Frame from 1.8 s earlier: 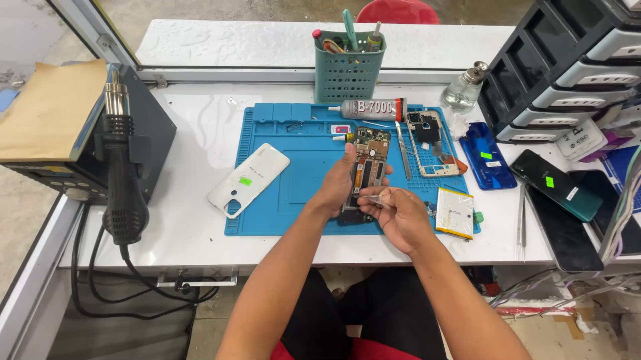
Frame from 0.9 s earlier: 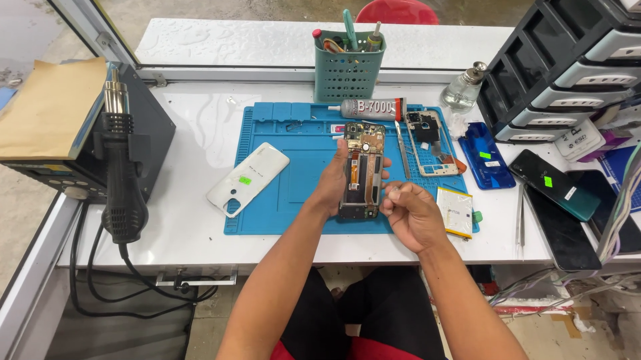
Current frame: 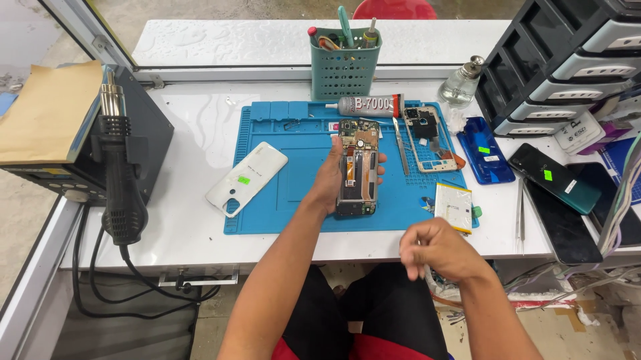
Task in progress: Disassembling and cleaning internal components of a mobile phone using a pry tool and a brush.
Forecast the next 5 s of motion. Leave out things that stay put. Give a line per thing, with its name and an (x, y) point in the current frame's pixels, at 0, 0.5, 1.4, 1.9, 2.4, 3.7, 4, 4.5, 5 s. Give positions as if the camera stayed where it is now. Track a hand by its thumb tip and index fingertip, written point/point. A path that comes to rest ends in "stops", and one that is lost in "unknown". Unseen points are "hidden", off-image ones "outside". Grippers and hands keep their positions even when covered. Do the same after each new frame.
left hand: (331, 133)/(383, 154) (333, 135)/(374, 140) (335, 134)/(380, 149) (338, 137)/(378, 144) (341, 137)/(380, 145) (341, 131)/(376, 167) (336, 139)/(373, 145) stops
right hand: (398, 255)/(400, 257) (474, 293)/(458, 282) (380, 164)/(382, 170) (431, 305)/(446, 314) (467, 302)/(473, 307) (369, 179)/(378, 180) (347, 193)/(351, 180) (337, 198)/(352, 183) (339, 198)/(353, 180)

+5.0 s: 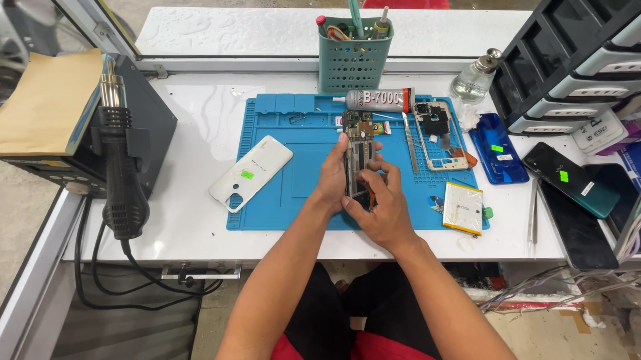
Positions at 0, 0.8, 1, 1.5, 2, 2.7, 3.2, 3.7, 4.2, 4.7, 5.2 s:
phone chassis with circuit board: (361, 159) (364, 161) (365, 162) (363, 162) (362, 162) (361, 163) (365, 159) (371, 162) (369, 160) stops
left hand: (343, 135)/(380, 144) (345, 133)/(381, 139) (345, 135)/(384, 146) (343, 136)/(379, 135) (343, 138)/(382, 147) (343, 139)/(377, 142) (343, 136)/(377, 137) (344, 134)/(355, 147) (350, 136)/(353, 162) (351, 142)/(344, 123) (348, 141)/(343, 119)
right hand: (343, 197)/(358, 179) (353, 197)/(365, 180) (355, 197)/(367, 180) (350, 200)/(362, 182) (350, 197)/(362, 179) (351, 200)/(360, 182) (361, 195)/(367, 179) (361, 199)/(386, 161) (357, 192)/(382, 161) (357, 198)/(400, 157) (357, 198)/(386, 158)

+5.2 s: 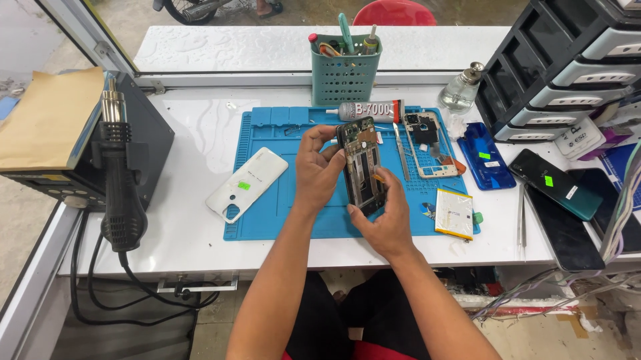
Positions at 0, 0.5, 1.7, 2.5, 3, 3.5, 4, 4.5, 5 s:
phone chassis with circuit board: (363, 165) (369, 160) (345, 153) (347, 156) (346, 156) (351, 160) (362, 174) (363, 177) (362, 172)
white battery with yellow edges: (454, 213) (454, 213) (451, 206) (456, 196) (478, 206) stops
translucent plastic pry tool: hidden hidden hidden hidden (440, 196) (437, 195) (396, 174) (389, 174) (384, 176)
left hand: (341, 151)/(335, 130) (395, 170)/(353, 132) (368, 166)/(331, 133) (369, 172)/(334, 137) (368, 170)/(333, 136) (375, 178)/(339, 138) (387, 194)/(352, 153) stops
right hand: (351, 206)/(378, 167) (358, 197)/(392, 163) (432, 219)/(460, 192) (447, 220)/(439, 206) (449, 199)/(443, 202) (441, 194)/(428, 199) (396, 165)/(388, 183) (393, 170)/(388, 187) (394, 174)/(395, 192)

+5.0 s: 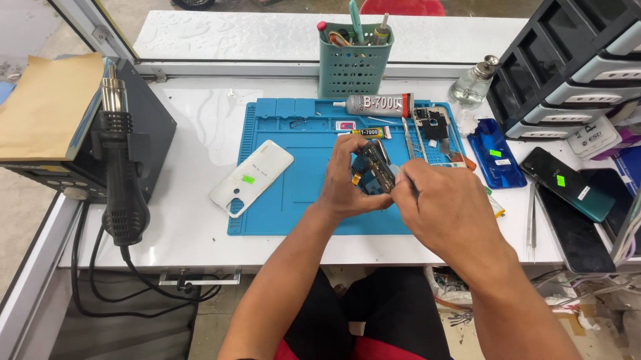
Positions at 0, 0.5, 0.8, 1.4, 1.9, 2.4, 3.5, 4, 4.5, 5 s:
phone chassis with circuit board: (374, 168) (373, 167) (369, 165) (375, 166) (364, 161) (367, 177) (366, 172) stops
translucent plastic pry tool: (398, 173) (397, 171) (395, 169) (401, 168) (409, 174) (396, 167) (398, 185) (400, 194) (395, 200) (391, 200)
left hand: (399, 194)/(367, 146) (398, 194)/(370, 145) (394, 190)/(364, 145) (400, 191)/(368, 144) (388, 186)/(352, 140) (393, 208)/(356, 154) (393, 199)/(355, 150) (380, 200)/(352, 146) (383, 198)/(352, 147) (380, 194)/(358, 151)
right hand: (408, 172)/(409, 190) (408, 172)/(410, 192) (403, 167)/(406, 188) (412, 166)/(414, 188) (416, 163)/(412, 191) (407, 160)/(398, 183) (403, 186)/(404, 205) (396, 187)/(395, 201) (388, 192)/(389, 207) (387, 192)/(387, 207)

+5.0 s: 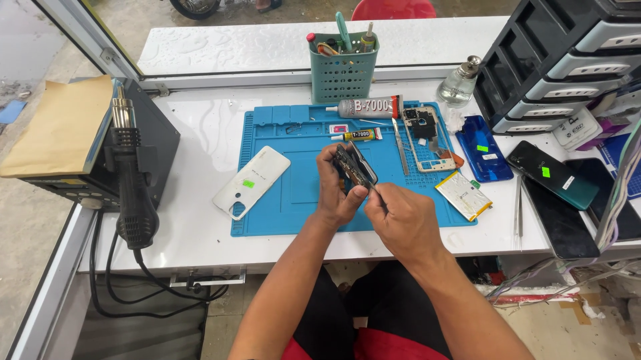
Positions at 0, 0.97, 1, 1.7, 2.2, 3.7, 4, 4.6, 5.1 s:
phone chassis with circuit board: (351, 170) (351, 168) (351, 168) (350, 170) (348, 172) (334, 168) (333, 168) (341, 166) (338, 165)
phone display panel with flex cable: (366, 165) (366, 165) (366, 165) (364, 168) (361, 169) (349, 169) (349, 169) (356, 168) (356, 170)
translucent plastic pry tool: (379, 197) (376, 202) (376, 202) (377, 208) (369, 212) (369, 219) (369, 219) (400, 213) (441, 210)
left hand: (367, 192)/(347, 153) (369, 193)/(345, 153) (369, 193)/(344, 153) (374, 195)/(343, 153) (373, 199)/(343, 154) (359, 182)/(338, 145) (358, 184)/(338, 146) (366, 184)/(341, 144) (366, 182)/(338, 142)
right hand: (374, 190)/(376, 203) (375, 194)/(376, 212) (374, 194)/(376, 211) (372, 197)/(377, 218) (366, 198)/(372, 224) (368, 215)/(369, 227) (367, 215)/(370, 227) (400, 210)/(397, 206) (444, 214)/(450, 202)

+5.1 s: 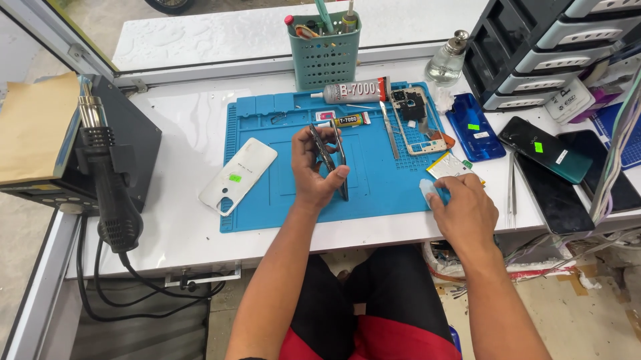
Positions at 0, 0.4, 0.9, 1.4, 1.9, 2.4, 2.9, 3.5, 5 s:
phone chassis with circuit board: (322, 152) (328, 150) (333, 154) (331, 162) (328, 162) (323, 160) (313, 159) (313, 159) (322, 165)
phone display panel with flex cable: (342, 157) (345, 157) (353, 161) (372, 157) (403, 146) (416, 161) (411, 159) (406, 166) (436, 154)
left hand: (352, 169)/(321, 129) (353, 170)/(328, 128) (349, 176)/(339, 127) (331, 162)/(336, 123) (324, 159)/(330, 123) (314, 152)/(323, 122) (283, 132)/(317, 119) (282, 130)/(319, 118) (290, 130)/(340, 123)
right hand: (436, 196)/(441, 184) (346, 208)/(358, 160) (336, 205)/(343, 150) (355, 201)/(364, 147) (391, 176)/(389, 147) (404, 159)/(408, 144) (416, 179)/(398, 162) (412, 171)/(411, 160) (446, 164)/(464, 149)

